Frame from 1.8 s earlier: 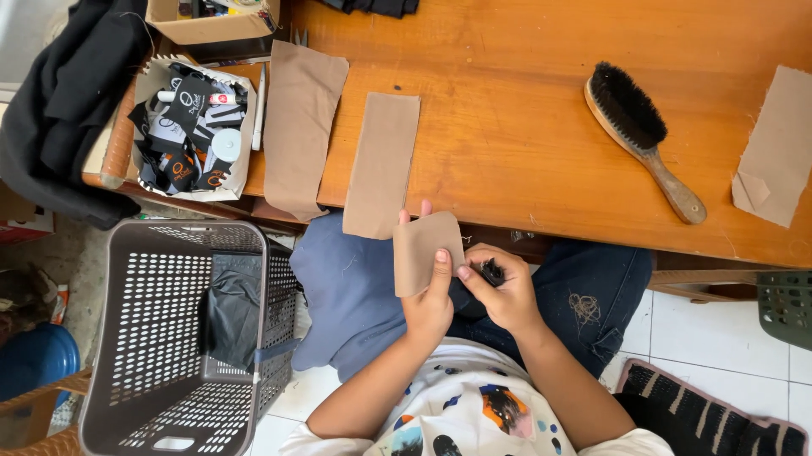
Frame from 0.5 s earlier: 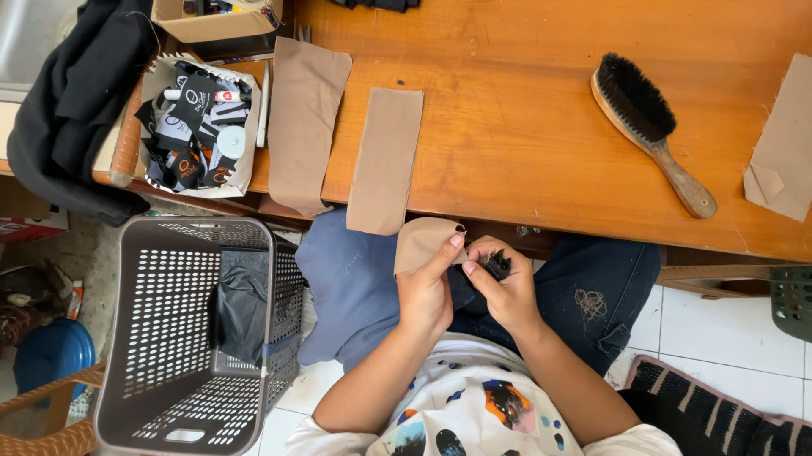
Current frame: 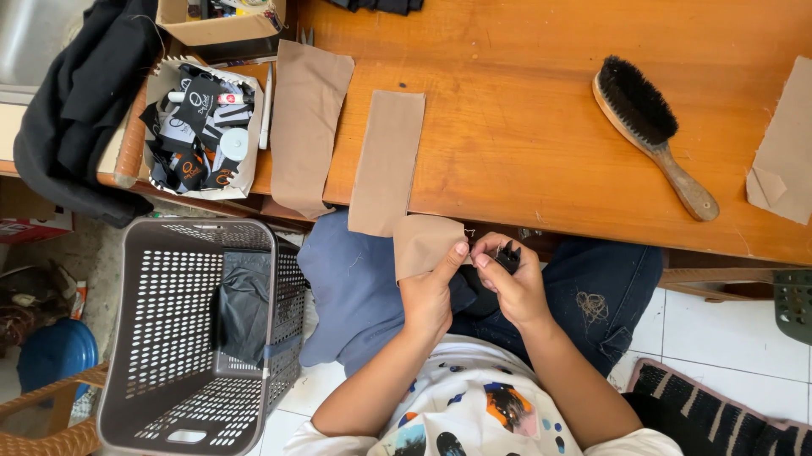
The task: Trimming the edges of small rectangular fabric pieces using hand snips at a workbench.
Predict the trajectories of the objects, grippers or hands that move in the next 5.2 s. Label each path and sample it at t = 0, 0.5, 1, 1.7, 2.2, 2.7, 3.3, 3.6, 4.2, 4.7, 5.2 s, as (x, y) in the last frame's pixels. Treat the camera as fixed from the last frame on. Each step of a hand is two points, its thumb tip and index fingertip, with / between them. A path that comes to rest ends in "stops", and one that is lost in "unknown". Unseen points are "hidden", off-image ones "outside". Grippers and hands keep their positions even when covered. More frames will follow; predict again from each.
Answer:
small tan fabric piece: (428, 244) (424, 242) (431, 242) (425, 242) (425, 242) (428, 244) (429, 244) (433, 244) (442, 249) (448, 241) (441, 239)
black thread snips: (506, 258) (513, 253) (502, 259) (499, 265) (500, 265) (503, 263) (516, 253) (504, 257) (506, 262) (511, 254) (555, 252)
left hand: (465, 241)/(448, 232) (462, 237)/(445, 228) (469, 239)/(451, 229) (462, 236)/(443, 226) (461, 236)/(442, 229) (465, 236)/(446, 231) (466, 237)/(447, 230) (468, 239)/(450, 231) (479, 246)/(463, 239) (482, 256)/(471, 243) (468, 253)/(463, 232)
right hand: (477, 256)/(475, 255) (491, 248)/(486, 254) (473, 251)/(472, 257) (464, 266)/(470, 264) (463, 266)/(469, 268) (466, 265)/(472, 269) (484, 247)/(484, 251) (471, 252)/(472, 254) (483, 257)/(485, 274) (487, 245)/(487, 257) (539, 232)/(526, 266)

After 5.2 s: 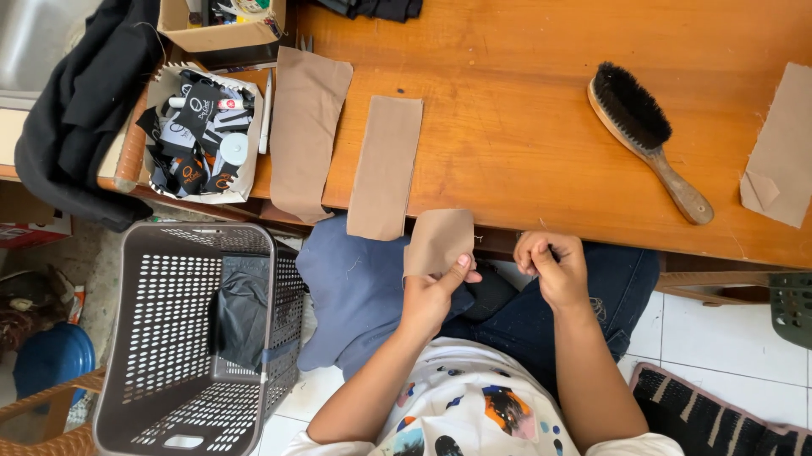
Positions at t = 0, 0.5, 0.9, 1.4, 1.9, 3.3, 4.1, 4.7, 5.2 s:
small tan fabric piece: (439, 242) (457, 247) (443, 250) (442, 248) (436, 240) (436, 241) (434, 241) (440, 240) (427, 234)
black thread snips: (552, 255) (524, 250) (523, 254) (514, 257) (507, 262) (521, 251) (512, 259) (506, 264) (484, 280)
left hand: (466, 255)/(461, 235) (487, 268)/(456, 213) (457, 246)/(456, 228) (471, 246)/(460, 227) (456, 242)/(449, 220) (438, 248)/(420, 204) (427, 247)/(415, 204) (460, 250)/(420, 204) (455, 242)/(408, 193)
right hand: (536, 234)/(523, 268) (496, 239)/(493, 240) (496, 242)/(492, 242) (478, 250)/(478, 253) (482, 253)/(483, 265) (504, 235)/(489, 240) (484, 248)/(479, 252) (478, 256)/(476, 251) (491, 265)/(464, 276)

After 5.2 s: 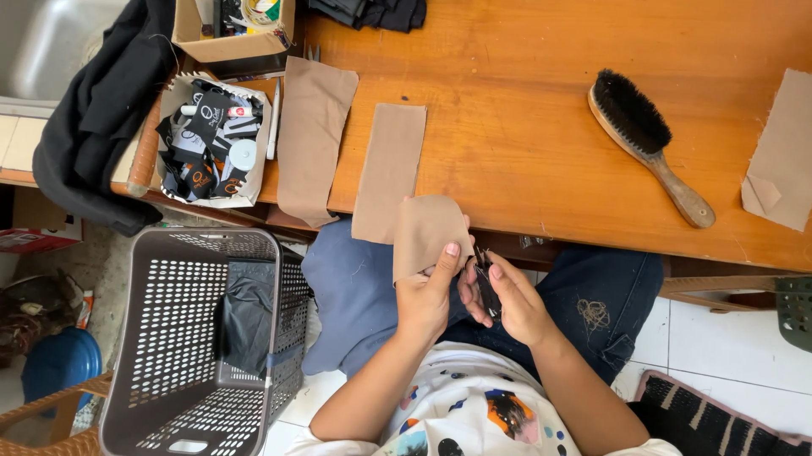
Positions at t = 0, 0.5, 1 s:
left hand: (457, 243)/(411, 196) (467, 256)/(409, 208) (468, 260)/(410, 213)

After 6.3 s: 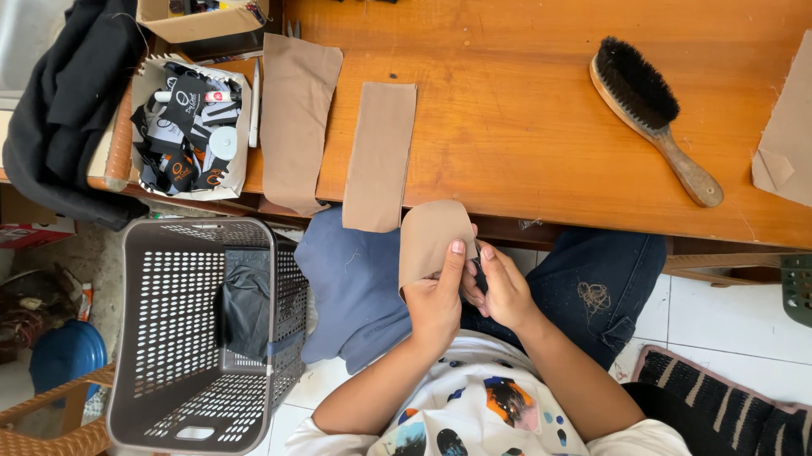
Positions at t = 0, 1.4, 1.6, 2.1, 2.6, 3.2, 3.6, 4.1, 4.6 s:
left hand: (461, 235)/(474, 262) (458, 240)/(475, 270) (457, 240)/(475, 270) (461, 247)/(476, 272) (462, 240)/(478, 270) (461, 242)/(475, 273) (459, 238)/(473, 257) (461, 233)/(476, 243) (471, 246)/(483, 269)

